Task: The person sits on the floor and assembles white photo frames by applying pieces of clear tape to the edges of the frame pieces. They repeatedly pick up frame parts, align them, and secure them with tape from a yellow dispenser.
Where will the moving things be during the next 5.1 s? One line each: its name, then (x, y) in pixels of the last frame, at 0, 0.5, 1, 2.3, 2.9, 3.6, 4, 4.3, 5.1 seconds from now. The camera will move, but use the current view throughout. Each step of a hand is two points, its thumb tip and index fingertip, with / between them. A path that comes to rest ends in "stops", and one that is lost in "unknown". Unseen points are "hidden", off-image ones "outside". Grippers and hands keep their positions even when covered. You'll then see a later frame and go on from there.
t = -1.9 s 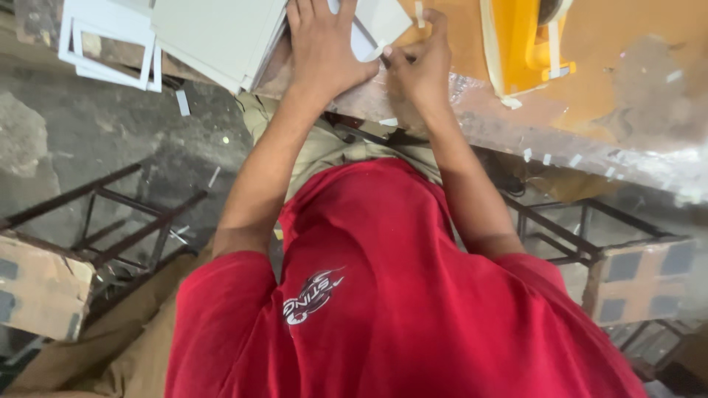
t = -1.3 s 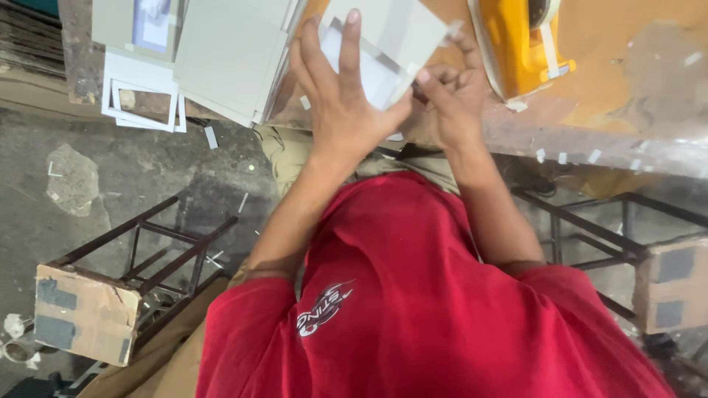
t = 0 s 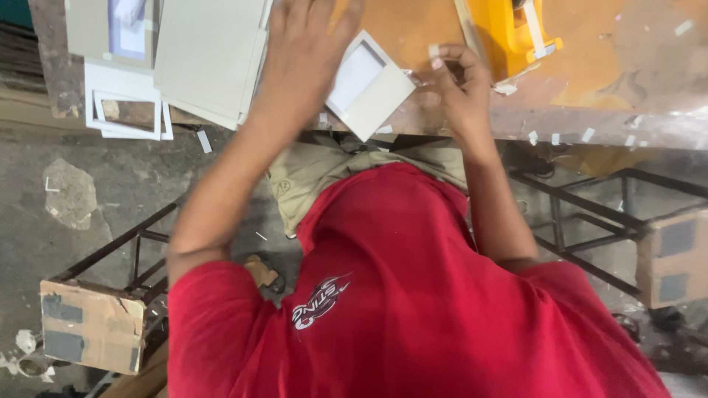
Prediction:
small grey-white windowed cardboard frame: (367, 85) (373, 69) (367, 68) (364, 73) (362, 68) (384, 67) (337, 42) (344, 39) (355, 44)
short piece of tape: (434, 52) (403, 90) (388, 98) (389, 98) (386, 96) hidden hidden hidden hidden
left hand: (327, 48)/(352, 0) (341, 55)/(318, 10) (345, 57)/(328, 38) (382, 112)/(338, 52) (384, 106)/(333, 41) (392, 123)/(329, 41) (367, 102)/(303, 56) (351, 98)/(305, 54) (351, 98)/(328, 66)
right hand: (435, 63)/(434, 53) (406, 93)/(404, 94) (400, 101)/(419, 53) (391, 97)/(412, 55) (387, 96)/(391, 96) (392, 85)/(397, 69) (481, 78)/(489, 66) (542, 46)/(548, 39) (557, 86)/(587, 71)

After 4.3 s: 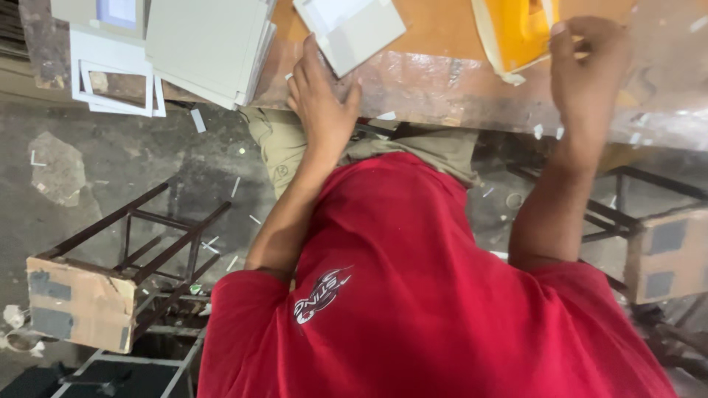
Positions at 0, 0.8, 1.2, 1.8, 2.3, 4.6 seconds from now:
small grey-white windowed cardboard frame: (350, 22) (359, 28) (356, 30) (364, 16) (359, 13) hidden
short piece of tape: hidden (566, 51) (580, 79) (383, 56) (369, 42) hidden
left hand: (356, 85)/(308, 39) (356, 86)/(331, 51) (359, 82)/(331, 46) (367, 60)/outside (363, 58)/outside outside
right hand: (561, 31)/(568, 23) (574, 75)/(607, 59) (583, 97)/(610, 82) (390, 59)/(412, 40) (374, 41)/(403, 33) (458, 61)/(486, 30)

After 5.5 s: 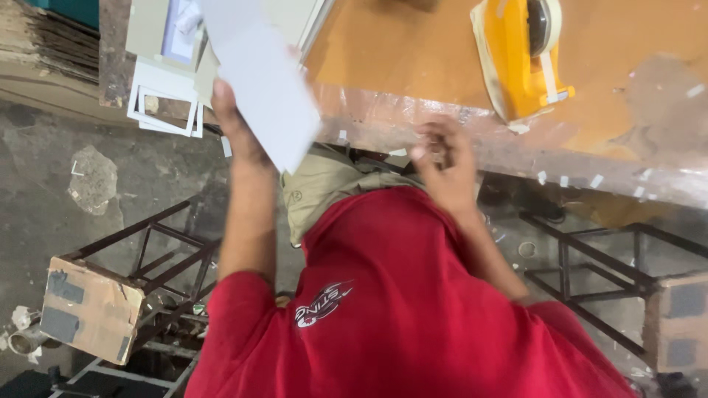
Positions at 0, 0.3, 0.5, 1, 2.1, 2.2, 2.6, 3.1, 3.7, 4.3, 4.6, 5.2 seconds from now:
white foldable cardboard frame blank with window: (263, 75) (367, 90) (367, 89) (383, 72) (369, 83) (366, 85) (360, 85) (358, 84) (360, 80) (360, 80) (360, 80) (356, 93)
short piece of tape: hidden hidden hidden hidden hidden hidden hidden (546, 120) (565, 115) (583, 109) (590, 123) (580, 105)
short piece of tape: hidden hidden hidden hidden hidden hidden hidden hidden (547, 122) (532, 120) (552, 146) (490, 131)
left hand: (228, 90)/(240, 42) (333, 103)/(349, 94) (343, 109)/(350, 98) (384, 128)/(383, 119) (406, 153)/(402, 159) (402, 148)/(401, 155) (403, 148)/(401, 153) (390, 142)/(393, 147) (491, 120)/(509, 105) (540, 93)/(528, 95) unknown
right hand: (420, 147)/(441, 114) (406, 127)/(404, 110) (415, 129)/(410, 107) (430, 130)/(428, 114) (560, 128)/(557, 130) (563, 138)/(569, 137) (553, 112)/(566, 104) (556, 139)/(615, 128) (560, 140)/(626, 127) (535, 130)/(591, 110) (564, 144)/(609, 123) (492, 140)/(578, 111)

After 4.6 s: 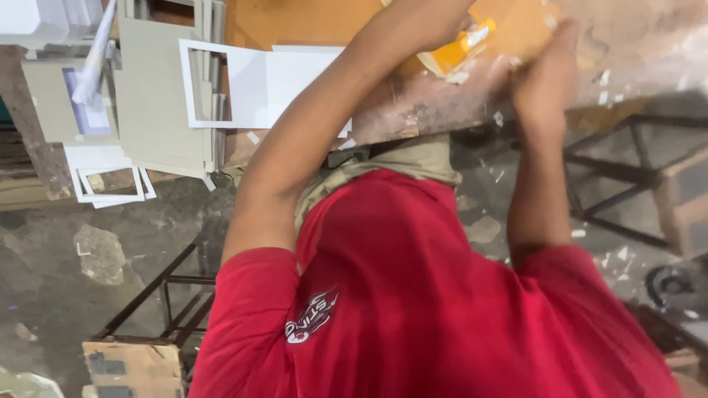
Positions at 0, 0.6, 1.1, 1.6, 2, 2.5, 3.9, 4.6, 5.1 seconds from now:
white foldable cardboard frame blank with window: (265, 86) (270, 98) (292, 89) (294, 79) (285, 114) (320, 140) (332, 134) (329, 128) (326, 130)
short piece of tape: (550, 21) (509, 19) hidden hidden hidden hidden (408, 43) (391, 103) (385, 106)
short piece of tape: (515, 63) (423, 84) (379, 105) (369, 109) hidden hidden hidden hidden hidden
right hand: (530, 55)/(571, 14) (430, 93)/(511, 26) (385, 99)/(418, 9) (376, 109)/(391, 11) (388, 74)/(434, 5) (359, 69)/(384, 6) (412, 55)/(412, 42) (399, 103)/(407, 40) (392, 108)/(397, 53)

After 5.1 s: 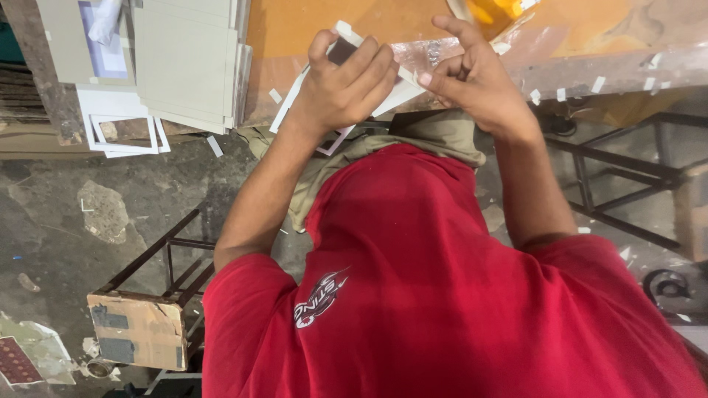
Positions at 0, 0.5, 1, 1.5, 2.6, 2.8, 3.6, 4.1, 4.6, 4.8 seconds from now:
white foldable cardboard frame blank with window: (356, 95) (367, 86) (385, 73) (384, 71) (403, 79) (403, 79) (397, 89) (352, 84) (349, 119) (359, 122)
short piece of tape: hidden hidden hidden hidden hidden (544, 12) hidden hidden (461, 75) (404, 106)
left hand: (384, 71)/(385, 65) (367, 57)/(373, 49) (337, 10)/(347, 8) outside (339, 24)/(344, 16) (337, 23)/(343, 13) (368, 41)/(375, 32) (302, 43)/(311, 5) (342, 90)/(344, 76) (354, 107)/(360, 91)
right hand: (424, 80)/(434, 22) (435, 52)/(448, 32) (387, 4)/outside (385, 3)/outside outside/(556, 9) (553, 22)/(555, 17) (465, 85)/(494, 59) (415, 135)/(403, 122) (475, 76)/outside (424, 99)/(443, 2)

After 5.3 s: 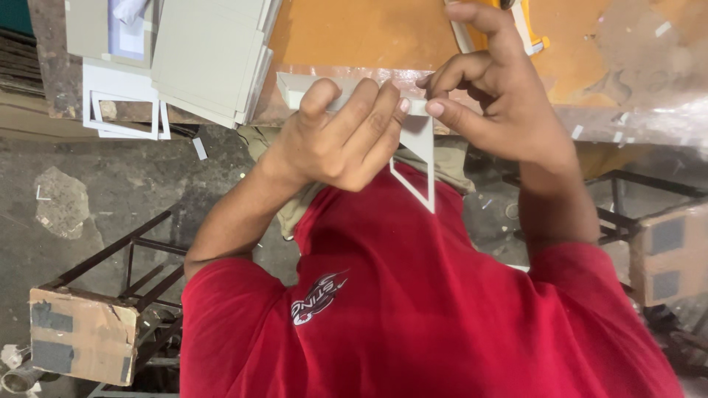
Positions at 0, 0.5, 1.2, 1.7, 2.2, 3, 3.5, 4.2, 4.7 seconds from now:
white foldable cardboard frame blank with window: (387, 117) (389, 118) (357, 110) (403, 56) (383, 72) (371, 84) (371, 94) (360, 101) (359, 101)
left hand: (387, 109)/(381, 101) (384, 115)/(385, 108) (388, 115)/(381, 116) (352, 45)/(349, 44) (346, 55)/(342, 52) (352, 51)/(353, 38) (359, 57)/(358, 49) (341, 67)/(352, 56) (343, 65)/(353, 56)
right hand: (432, 106)/(456, 19) (432, 110)/(452, 32) (422, 101)/(448, 27) (499, 85)/(432, 65) (402, 89)/(400, 69) (401, 79)/(397, 54) (400, 80)/(396, 60) (527, 39)/(534, 44) (538, 64)/(575, 42)

